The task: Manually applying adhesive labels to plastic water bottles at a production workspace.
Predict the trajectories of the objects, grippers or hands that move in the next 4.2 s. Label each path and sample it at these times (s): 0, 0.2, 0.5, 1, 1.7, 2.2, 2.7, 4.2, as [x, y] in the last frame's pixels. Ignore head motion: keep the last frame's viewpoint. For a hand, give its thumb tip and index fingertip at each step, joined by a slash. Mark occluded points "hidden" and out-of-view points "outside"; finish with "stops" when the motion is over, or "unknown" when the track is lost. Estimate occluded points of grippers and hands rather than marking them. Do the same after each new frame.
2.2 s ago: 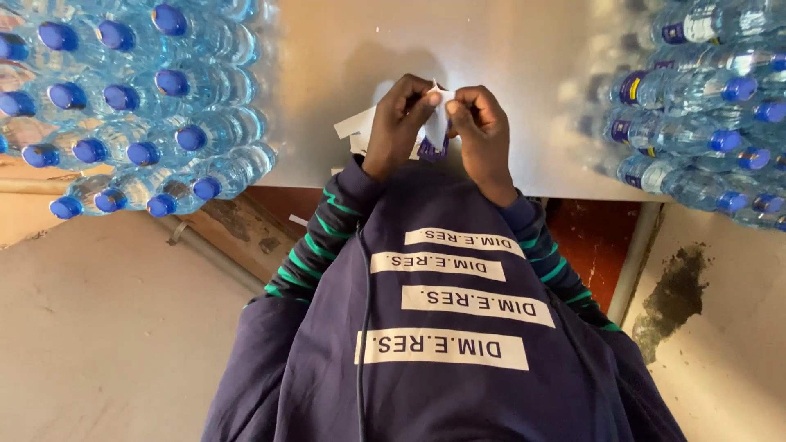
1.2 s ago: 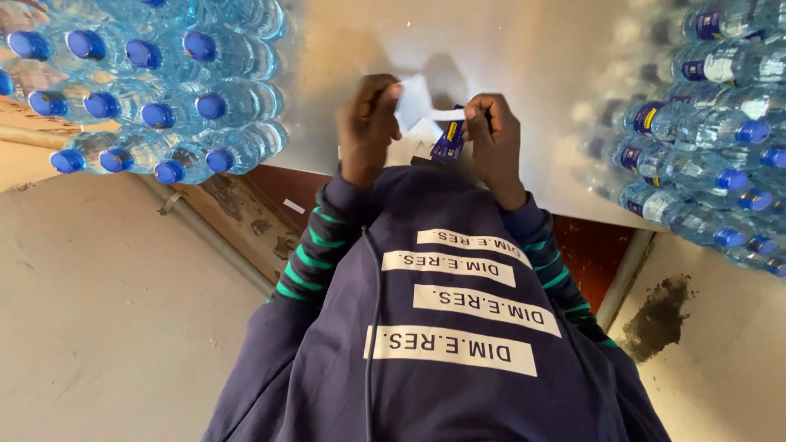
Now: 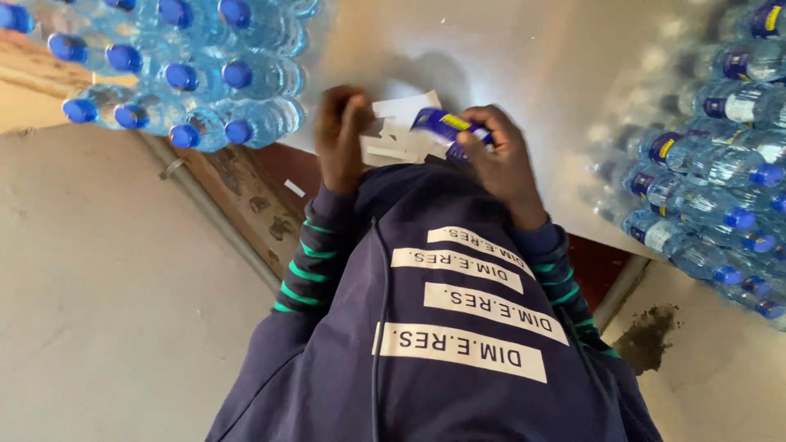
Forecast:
clear water bottle with blue cap: [267, 122] [267, 122] [274, 118] [430, 43] [461, 27] [461, 31] [459, 34] [502, 12]
purple and yellow label: [452, 125] [486, 101] [496, 123] [463, 92] [471, 35] [467, 29] [465, 40] [509, 21]
left hand: [357, 97]/[358, 93] [308, 133]/[286, 141] [296, 103]/[243, 121] [441, 51]/[413, 59] [431, 85]/[425, 91] [432, 83]/[425, 91] [432, 85]/[427, 91] [451, 37]/[481, 59]
right hand: [460, 133]/[460, 118] [490, 117]/[507, 101] [500, 111]/[505, 111] [478, 94]/[479, 95] [474, 87]/[472, 97] [475, 86]/[473, 99] [468, 83]/[465, 93] [500, 94]/[459, 77]

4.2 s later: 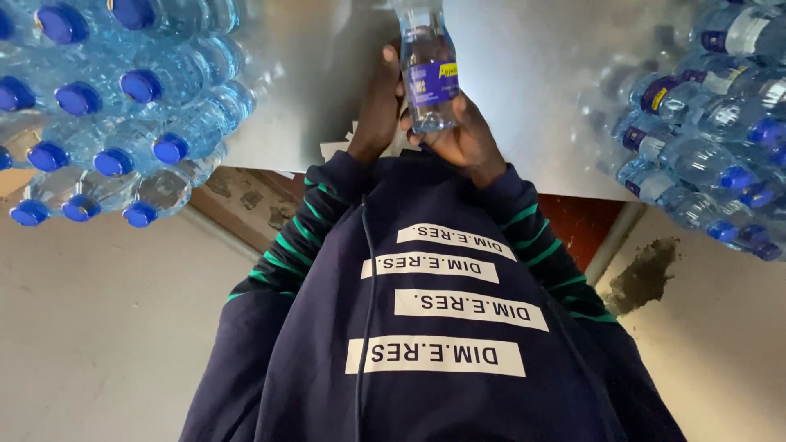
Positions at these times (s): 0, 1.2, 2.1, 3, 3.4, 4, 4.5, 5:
clear water bottle with blue cap: [427, 59] [653, 191] stops
purple and yellow label: [434, 82] [614, 167] stops
purple and yellow label: hidden hidden [448, 119] [449, 128] [442, 126] [425, 96] [460, 127] [315, 60]
white label backing paper: hidden hidden hidden [447, 130] [440, 126] [507, 88] [465, 124] [391, 89]
left hand: [387, 53]/[431, 54] [481, 164]/[492, 139] [423, 94]/[417, 73] [453, 104]/[457, 104] [417, 80]/[424, 77] [390, 72]/[382, 79] [464, 112]/[462, 109] [306, 103]/[297, 89]
right hand: [456, 99]/[411, 79] [631, 168]/[646, 181] [450, 110]/[447, 88] [471, 108]/[468, 108] [464, 116]/[465, 126] [533, 94]/[532, 99] [489, 146]/[467, 118] [399, 145]/[400, 125]

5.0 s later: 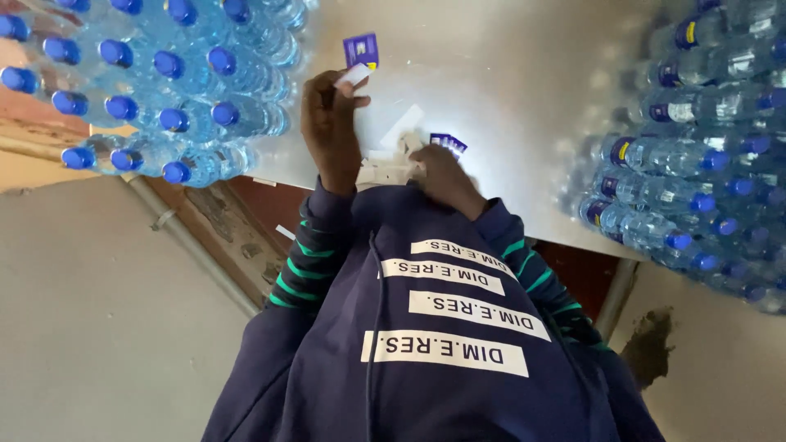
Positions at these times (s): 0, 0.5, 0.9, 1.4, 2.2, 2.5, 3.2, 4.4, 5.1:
clear water bottle with blue cap: [254, 118] [254, 118] [273, 120] [400, 87] [415, 76] [415, 73] [413, 66] [488, 55] [567, 132]
purple and yellow label: [360, 56] [422, 106] [411, 125] [409, 128] [418, 106] [417, 106] [415, 103] [477, 117] [527, 135]
left hand: [347, 86]/[341, 79] [288, 135]/[247, 130] [295, 117]/[263, 124] [406, 93]/[390, 105] [400, 131]/[393, 135] [402, 128]/[395, 134] [391, 123]/[388, 135] [465, 148]/[473, 103] [491, 178]/[508, 129]
right hand: [406, 174]/[409, 160] [441, 118]/[446, 114] [434, 130]/[438, 116] [425, 131]/[424, 132] [430, 124]/[428, 128] [429, 124]/[428, 129] [432, 105]/[423, 118] [499, 126]/[460, 118] [526, 142]/[560, 134]

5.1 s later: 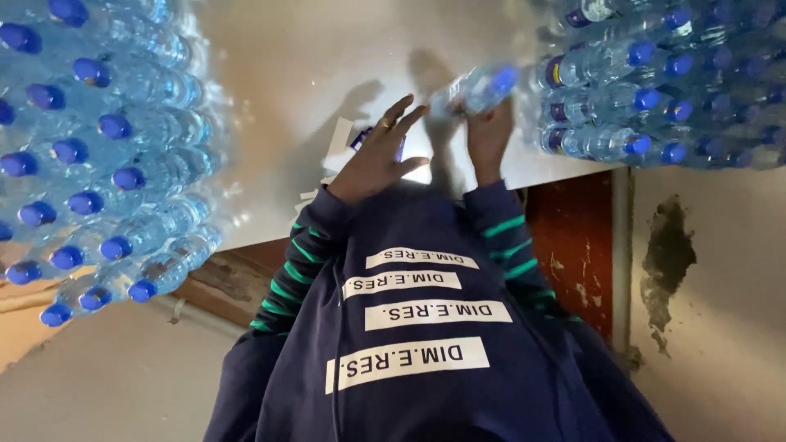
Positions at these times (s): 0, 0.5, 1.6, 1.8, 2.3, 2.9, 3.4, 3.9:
clear water bottle with blue cap: [473, 92] [594, 10] stops
purple and yellow label: [450, 101] hidden [554, 30] stops
purple and yellow label: hidden hidden [371, 137] [362, 136] [392, 132] [362, 122] [357, 134] [350, 127]
left hand: [430, 160]/[426, 105] [378, 168]/[372, 139] [367, 145]/[359, 126] [348, 136]/[343, 124] [351, 128]/[350, 119] [354, 114]/[358, 114] [356, 120]/[351, 109] [333, 113]/[335, 133]
right hand: [458, 102]/[487, 79] [559, 51]/[572, 18] [376, 137]/[385, 119] [364, 143]/[362, 118] [400, 117]/[385, 124] [375, 114]/[377, 115] [358, 123]/[357, 127] [367, 114]/[369, 121]

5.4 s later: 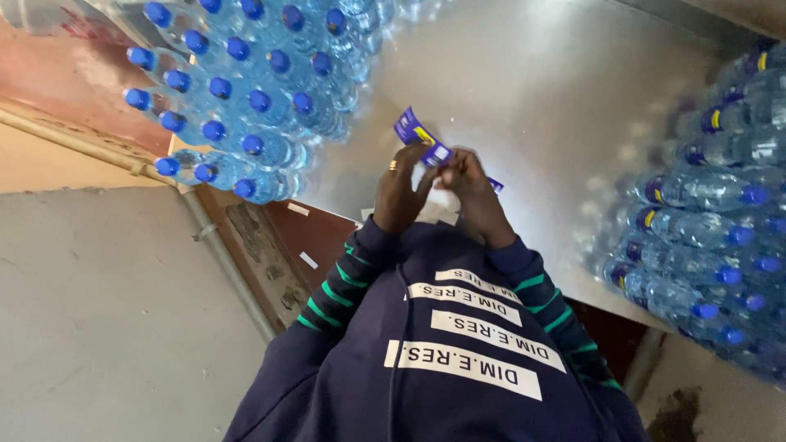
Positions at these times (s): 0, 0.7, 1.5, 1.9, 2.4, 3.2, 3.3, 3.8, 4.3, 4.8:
clear water bottle with blue cap: [322, 118] [325, 116] [435, 133] [434, 133] [435, 132] [429, 127] [428, 126] [430, 124] [467, 105] [537, 136]
purple and yellow label: [421, 136] [463, 176] [436, 174] [436, 171] [435, 170] [427, 163] [425, 160] [428, 159] [468, 149] [511, 198]
left hand: [433, 168]/[425, 144] [346, 116]/[307, 117] [419, 153]/[416, 158] [428, 165]/[419, 173] [427, 160]/[419, 168] [410, 154]/[415, 161] [408, 155]/[414, 159] [412, 148]/[413, 152] [456, 145]/[462, 122] [511, 212]/[525, 145]
right hand: [441, 172]/[441, 161] [462, 174]/[466, 174] [450, 168]/[451, 167] [451, 156]/[452, 162] [451, 159]/[451, 163] [447, 135]/[444, 149] [442, 135]/[442, 148] [440, 147]/[439, 149] [491, 150]/[461, 146] [528, 188]/[516, 162]

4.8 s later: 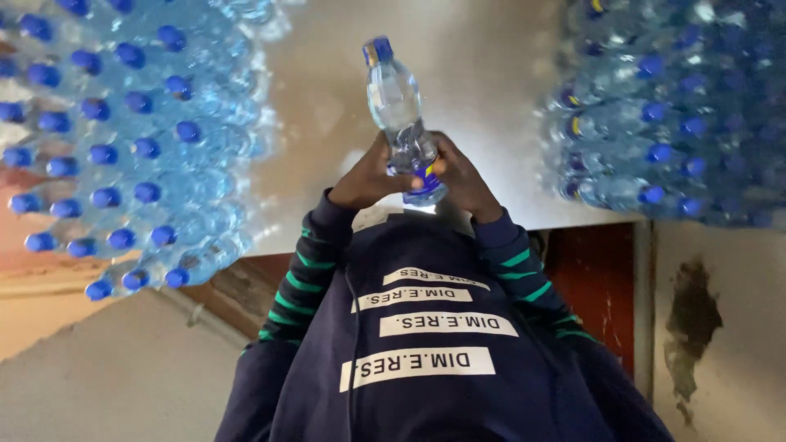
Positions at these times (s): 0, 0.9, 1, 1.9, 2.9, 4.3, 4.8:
clear water bottle with blue cap: [402, 123] [586, 58] [594, 50] [593, 55] [593, 55] hidden hidden
purple and yellow label: hidden [399, 183] [399, 183] [399, 183] [413, 172] [442, 125] [403, 167]
left hand: [427, 193]/[415, 124] [390, 187]/[382, 168] [389, 186]/[381, 170] [376, 187]/[367, 174] [408, 152]/[420, 138] [380, 137]/[366, 140] [398, 155]/[395, 151]
right hand: [432, 164]/[417, 143] [563, 62]/[596, 73] [573, 62]/[605, 70] [414, 148]/[430, 126] [412, 159]/[407, 160] [462, 126]/[456, 133] [420, 153]/[406, 153]

